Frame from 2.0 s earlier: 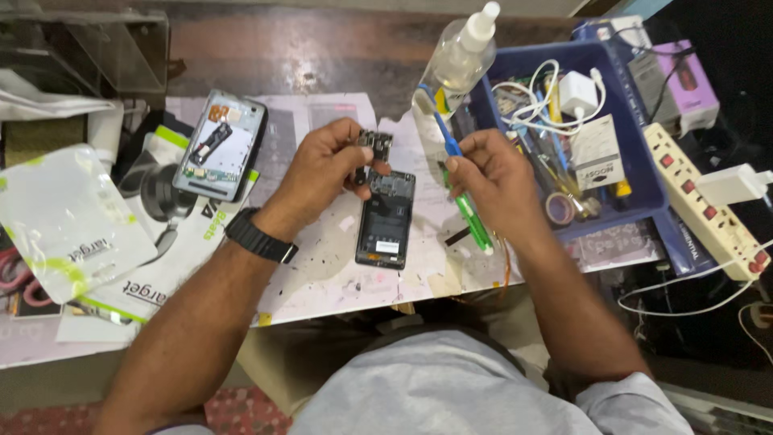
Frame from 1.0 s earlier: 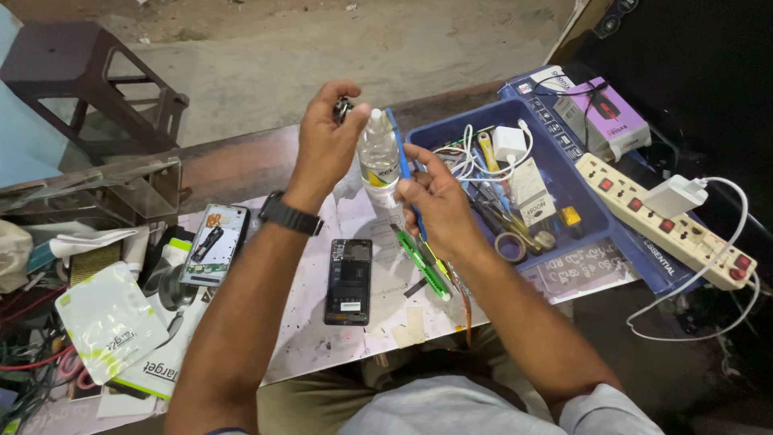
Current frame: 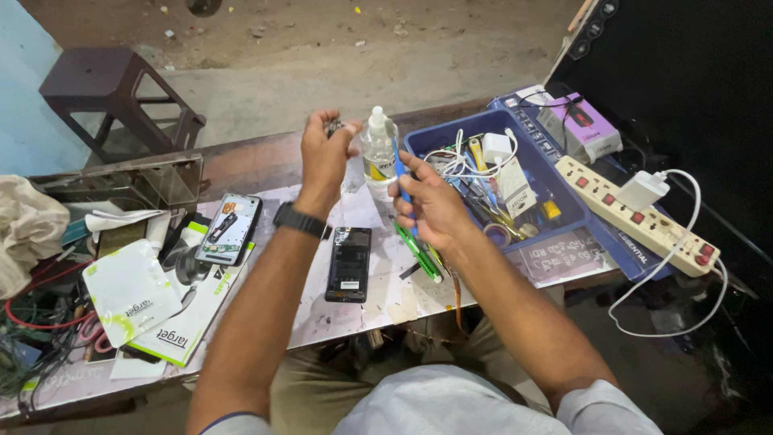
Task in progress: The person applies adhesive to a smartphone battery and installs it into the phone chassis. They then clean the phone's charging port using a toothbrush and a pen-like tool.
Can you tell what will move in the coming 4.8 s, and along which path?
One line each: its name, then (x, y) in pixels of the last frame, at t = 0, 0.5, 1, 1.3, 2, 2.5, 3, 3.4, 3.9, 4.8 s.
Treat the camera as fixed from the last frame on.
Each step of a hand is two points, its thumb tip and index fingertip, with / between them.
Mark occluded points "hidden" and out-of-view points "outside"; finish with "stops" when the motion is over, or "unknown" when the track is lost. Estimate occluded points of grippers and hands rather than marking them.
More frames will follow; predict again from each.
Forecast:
blue toothbrush: (401, 179) (384, 216) (360, 220) (362, 217) (357, 218) (350, 234) (335, 252) (331, 257) (343, 253) (350, 240)
small phone circuit board: (335, 127) (340, 207) (339, 219) (337, 228) (334, 228) (330, 221) (309, 219) (303, 223) (311, 226) (327, 233)
left hand: (352, 124)/(342, 112) (312, 183)/(352, 195) (309, 193)/(357, 207) (307, 199)/(354, 217) (303, 196)/(358, 217) (315, 203)/(341, 211) (274, 198)/(319, 205) (265, 201)/(314, 207) (269, 201)/(320, 213) (295, 198)/(347, 223)
right hand: (402, 179)/(397, 156) (390, 236)/(383, 212) (383, 227)/(358, 213) (379, 229)/(360, 218) (382, 228)/(357, 218) (373, 249)/(349, 232) (362, 270)/(337, 250) (358, 271)/(334, 253) (368, 266)/(346, 253) (376, 242)/(353, 234)

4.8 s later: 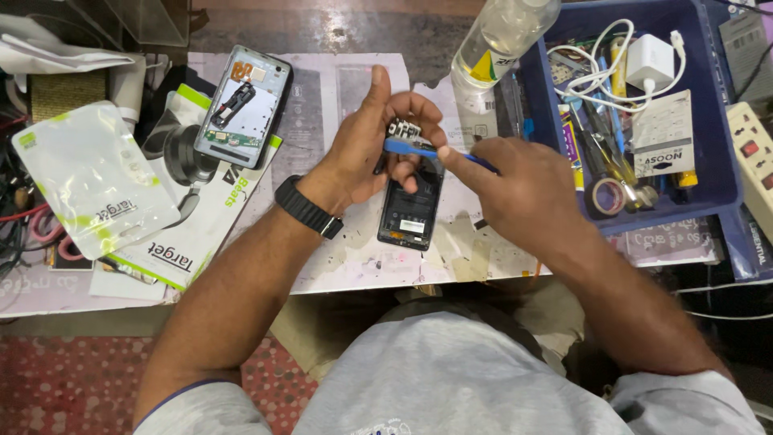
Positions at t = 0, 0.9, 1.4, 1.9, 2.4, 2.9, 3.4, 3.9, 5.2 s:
blue toothbrush: (440, 155) (446, 144) (442, 148) (441, 142) (437, 151) (449, 142) (425, 168) (421, 175) (442, 135)
small phone circuit board: (405, 133) (402, 146) (400, 148) (399, 145) (401, 143) (400, 144) (399, 140) (397, 146) (397, 139)
left hand: (369, 65)/(432, 122) (359, 66)/(449, 137) (360, 68)/(447, 135) (362, 64)/(445, 132) (363, 67)/(448, 131) (360, 68)/(447, 132) (363, 65)/(448, 133) (373, 67)/(444, 140) (367, 50)/(441, 131)
right hand: (474, 167)/(447, 150) (467, 164)/(449, 144) (472, 168)/(451, 143) (471, 165)/(450, 139) (462, 163)/(446, 144) (468, 159)/(450, 139) (460, 178)/(431, 163) (457, 180)/(423, 171) (474, 153)/(448, 134)

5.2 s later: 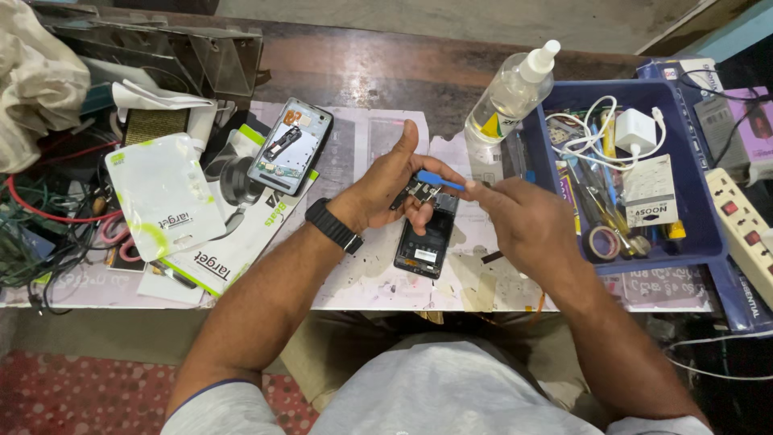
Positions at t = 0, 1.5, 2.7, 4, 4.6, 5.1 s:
blue toothbrush: (461, 187) (449, 198) (458, 198) (502, 186) (495, 178) (495, 178)
small phone circuit board: (422, 190) (422, 182) (415, 191) (419, 176) (445, 197) (436, 209)
left hand: (403, 119)/(459, 185) (402, 120)/(456, 187) (400, 125)/(454, 191) (415, 160)/(442, 167) (440, 182)/(436, 180) (415, 178)/(413, 172)
right hand: (488, 204)/(466, 187) (473, 212)/(448, 200) (487, 214)/(464, 198) (500, 206)/(504, 182) (447, 211)/(457, 184) (452, 213)/(454, 197)

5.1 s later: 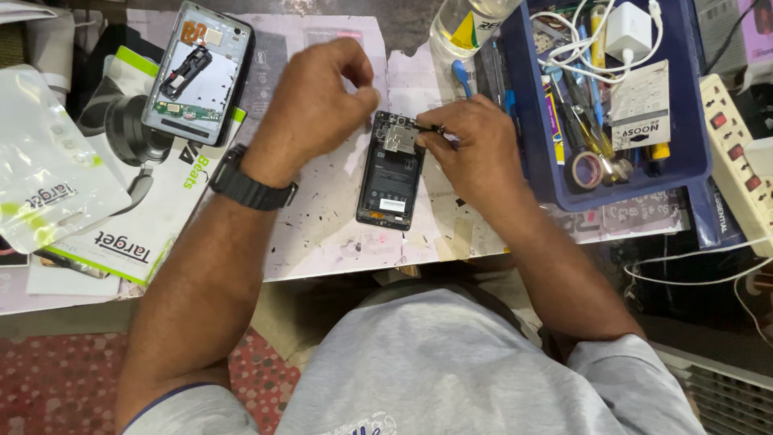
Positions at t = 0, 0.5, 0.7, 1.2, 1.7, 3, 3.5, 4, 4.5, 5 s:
black phone chassis with battery: (391, 172) (391, 172) (391, 172) (391, 172) (397, 179) (387, 163) (375, 156) (375, 157) (381, 149) (385, 162)
left hand: (370, 92)/(367, 84) (372, 139)/(368, 118) (372, 135)/(370, 121) (376, 139)/(365, 121) (379, 228)/(354, 197) (385, 173)/(391, 152) (381, 162)/(389, 145) (381, 161)/(385, 147) (389, 161)/(393, 146) (393, 168)/(391, 155)
right hand: (420, 137)/(422, 117) (417, 134)/(417, 121) (417, 134)/(419, 118) (418, 133)/(416, 119) (410, 134)/(412, 123) (412, 130)/(417, 111) (423, 131)/(420, 109) (425, 129)/(422, 114) (407, 138)/(406, 96) (409, 142)/(393, 103)

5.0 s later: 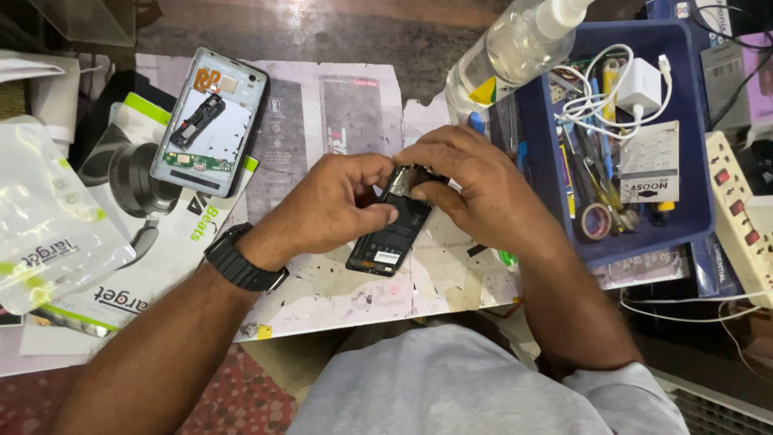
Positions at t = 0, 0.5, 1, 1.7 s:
left hand: (395, 216)/(394, 202) (390, 211)/(405, 185) (386, 216)/(407, 194) (384, 221)/(406, 194)
right hand: (414, 193)/(402, 156) (412, 194)/(416, 167) (441, 253)/(419, 220) (442, 250)/(391, 205)

